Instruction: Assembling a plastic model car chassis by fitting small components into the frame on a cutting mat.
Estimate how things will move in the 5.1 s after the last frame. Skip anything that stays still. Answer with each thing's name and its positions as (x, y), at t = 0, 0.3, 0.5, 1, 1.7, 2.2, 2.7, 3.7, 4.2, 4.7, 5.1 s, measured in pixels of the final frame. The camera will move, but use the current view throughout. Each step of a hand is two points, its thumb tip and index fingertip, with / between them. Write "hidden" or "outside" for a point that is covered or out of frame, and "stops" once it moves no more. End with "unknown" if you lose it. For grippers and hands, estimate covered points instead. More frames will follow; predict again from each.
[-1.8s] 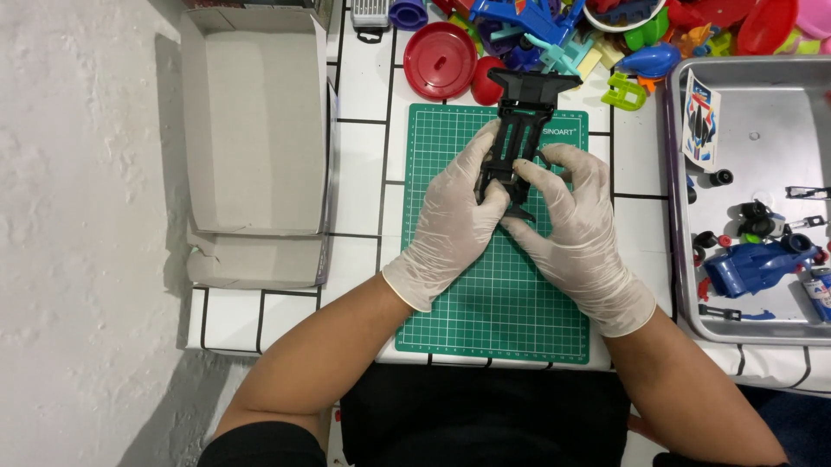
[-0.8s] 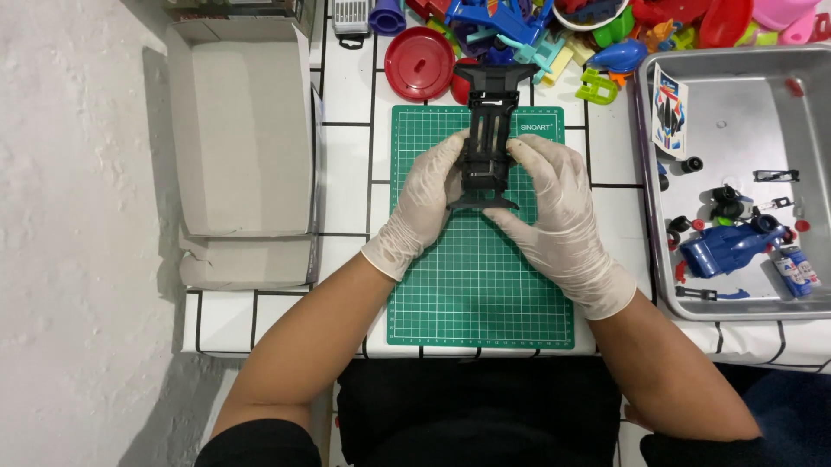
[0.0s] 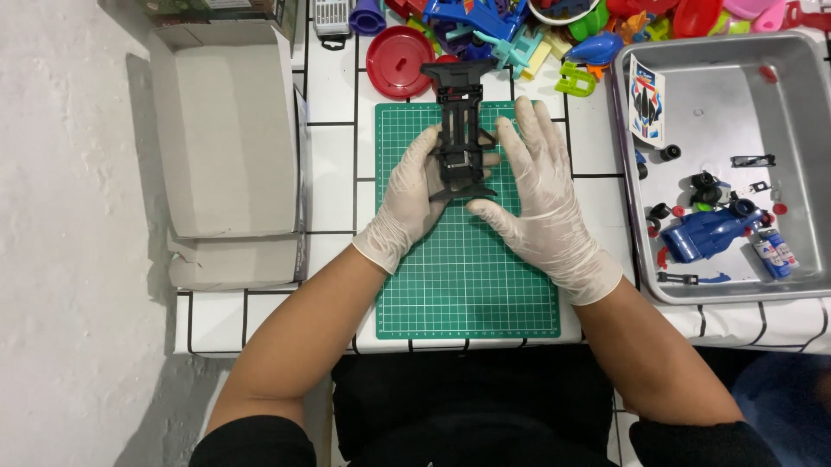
black plastic model car chassis: (460, 131) (462, 131) (462, 130) (465, 133) (464, 133) (466, 138) (470, 143) (476, 166) (476, 167) (473, 168) (464, 172)
thin metal contact clip: hidden hidden hidden hidden hidden (764, 157) (579, 114) (485, 134) (472, 135) (469, 136) (463, 145)
left hand: (435, 129)/(467, 118) (435, 126)/(468, 122) (435, 127)/(473, 123) (440, 127)/(481, 122) (439, 126)/(481, 124) (439, 128)/(481, 130) (447, 131)/(487, 131) (464, 152)/(484, 135) (453, 155)/(470, 130) (451, 154)/(466, 131) (459, 142)/(473, 138)
right hand: (461, 203)/(497, 118) (467, 201)/(513, 115) (503, 173)/(535, 116) (825, 185)/(811, 172) (779, 188)/(775, 198) (772, 166)/(775, 153) (582, 119)/(586, 96) (490, 134)/(498, 128) (479, 135)/(488, 131) (478, 137)/(483, 133) (470, 149)/(472, 145)

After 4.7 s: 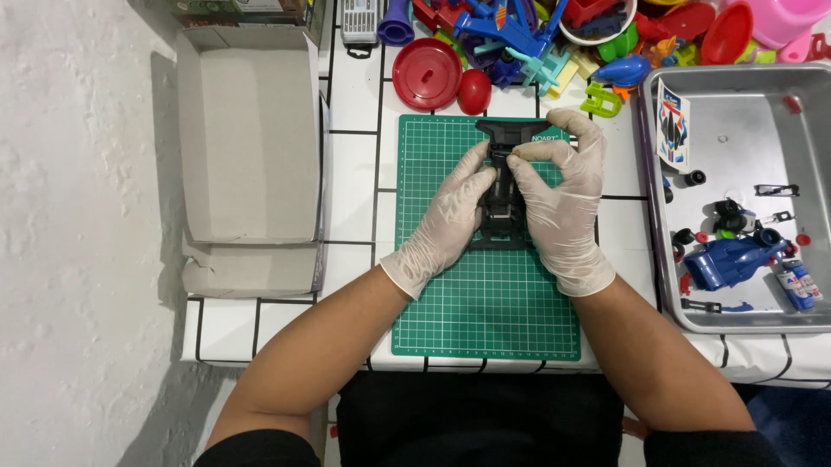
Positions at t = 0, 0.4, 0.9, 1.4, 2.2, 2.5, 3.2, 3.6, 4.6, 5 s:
black plastic model car chassis: (503, 185) (495, 190) (489, 194) (488, 194) (492, 196) (493, 199) (495, 200) (501, 198) (487, 200) (489, 207)
left hand: (479, 170)/(495, 147) (491, 160)/(504, 155) (487, 159)/(494, 163) (483, 164)/(490, 167) (488, 164)/(496, 164) (481, 166)/(503, 163) (484, 166)/(492, 155) (488, 178)/(495, 155) (477, 174)/(482, 163) (497, 173)/(497, 160)
right hand: (512, 155)/(518, 152) (502, 167)/(506, 164) (498, 171)/(503, 160) (497, 173)/(503, 158) (500, 170)/(520, 129) (502, 169)/(525, 131) (493, 170)/(523, 130) (497, 169)/(531, 128) (527, 154)/(534, 130) (521, 162)/(523, 149)

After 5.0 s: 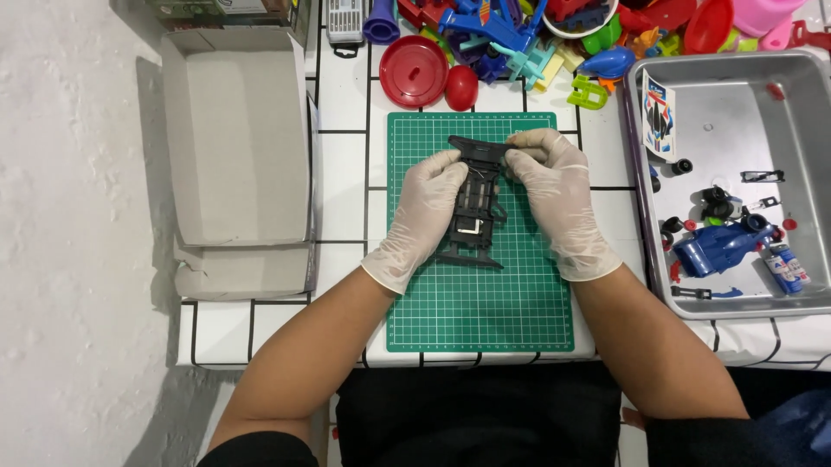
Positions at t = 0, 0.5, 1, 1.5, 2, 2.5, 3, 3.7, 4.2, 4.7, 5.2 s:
black plastic model car chassis: (476, 201) (479, 199) (475, 198) (478, 198) (476, 198) (472, 200) (474, 199) (480, 195) (471, 183) stops
left hand: (483, 166)/(482, 154) (473, 152)/(488, 155) (466, 151)/(478, 157) (469, 151)/(482, 154) (475, 156)/(480, 157) (482, 157)/(474, 154) (476, 150)/(480, 152) (475, 149)/(490, 149) (450, 144)/(483, 141) stops
right hand: (508, 156)/(509, 142) (513, 151)/(513, 137) (479, 175)/(496, 115) (481, 171)/(493, 119) (494, 161)/(499, 122) (486, 168)/(491, 127) (490, 165)/(493, 125) (545, 133)/(538, 141) (779, 198)/(759, 184) (760, 236)/(748, 215) (813, 245)/(791, 229)

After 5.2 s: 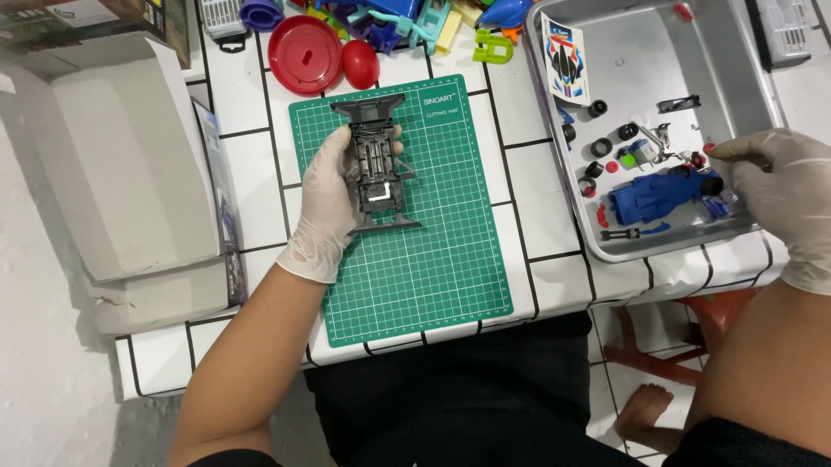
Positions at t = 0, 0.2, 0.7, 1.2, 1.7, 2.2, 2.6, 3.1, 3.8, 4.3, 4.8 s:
black plastic model car chassis: (377, 162) (376, 163) (376, 163) (376, 163) (376, 163) (375, 161) (375, 163) (376, 163) (378, 165) (379, 164) (355, 158)
blue model car body shell: (656, 196) (656, 196) (656, 198) (705, 134) (698, 109) (724, 110) (647, 199) (644, 189) stops
small flat metal terminal: hidden hidden hidden hidden hidden hidden hidden hidden (665, 140) (459, 122) (411, 114)
left hand: (344, 127)/(382, 118) (344, 128)/(382, 117) (346, 128)/(384, 119) (344, 128)/(382, 116) (346, 128)/(384, 119) (345, 127)/(384, 118) (345, 128)/(383, 119) (345, 125)/(384, 117) (348, 129)/(384, 121) (344, 126)/(384, 118) (329, 110)/(351, 107)
right hand: (735, 166)/(714, 153) (750, 162)/(728, 149) (670, 223)/(669, 166) (698, 148)/(728, 140) (712, 120)/(712, 132) (778, 94)/(750, 120) (685, 185)/(677, 186) (678, 152)/(667, 150) (671, 149)/(674, 125) (465, 137)/(462, 123) (414, 119)/(410, 92)

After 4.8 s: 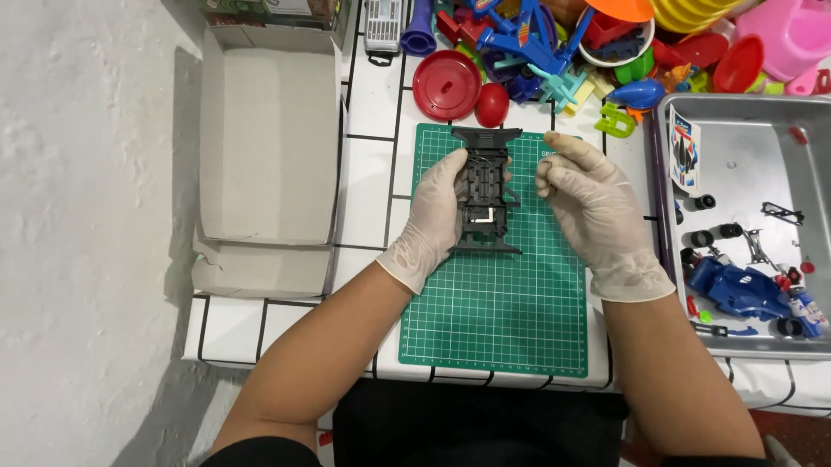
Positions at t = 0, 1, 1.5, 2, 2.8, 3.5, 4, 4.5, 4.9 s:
small flat metal terminal: (545, 165) (567, 161) (557, 173) (532, 203) (484, 217) (482, 213) hidden hidden hidden
left hand: (484, 143)/(490, 144) (487, 144)/(497, 145) (484, 143)/(494, 145) (483, 153)/(493, 152) (474, 161)/(482, 152) (477, 159)/(485, 147) (473, 156)/(499, 160) (475, 157)/(502, 156) (476, 159)/(493, 149)
right hand: (547, 170)/(550, 145) (567, 170)/(564, 153) (558, 177)/(556, 157) (528, 207)/(538, 202) (488, 218)/(486, 215) (489, 210)/(491, 215) (492, 209)/(494, 198) (491, 212)/(489, 199) (491, 219)/(491, 206)

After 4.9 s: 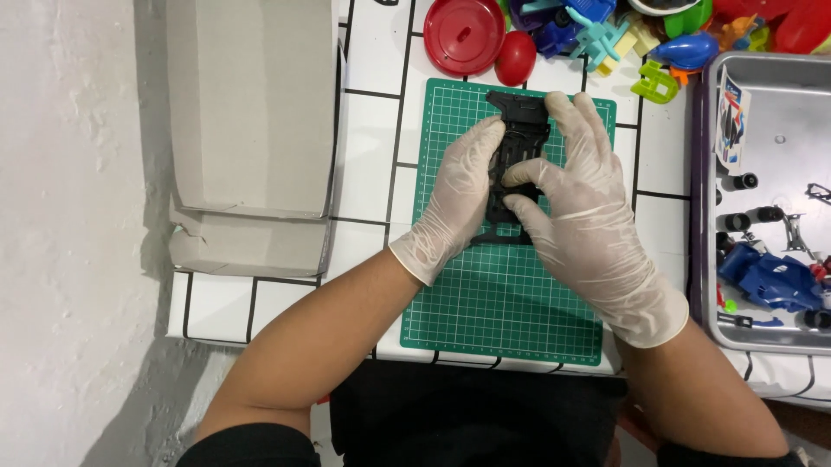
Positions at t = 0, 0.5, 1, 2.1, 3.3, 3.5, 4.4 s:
black plastic model car chassis: (517, 166) (512, 163) (514, 162) (500, 153) (501, 151) (502, 152) (514, 170)
left hand: (497, 125)/(516, 113) (493, 124)/(503, 108) (492, 121)/(506, 109) (471, 111)/(493, 105) (475, 107)/(515, 106) (475, 107)/(514, 105) (503, 125)/(502, 114)
right hand: (512, 197)/(514, 183) (510, 192)/(514, 175) (507, 188)/(513, 180) (519, 191)/(497, 181) (562, 176)/(533, 161) (553, 182)/(520, 163) (556, 149)/(548, 131)

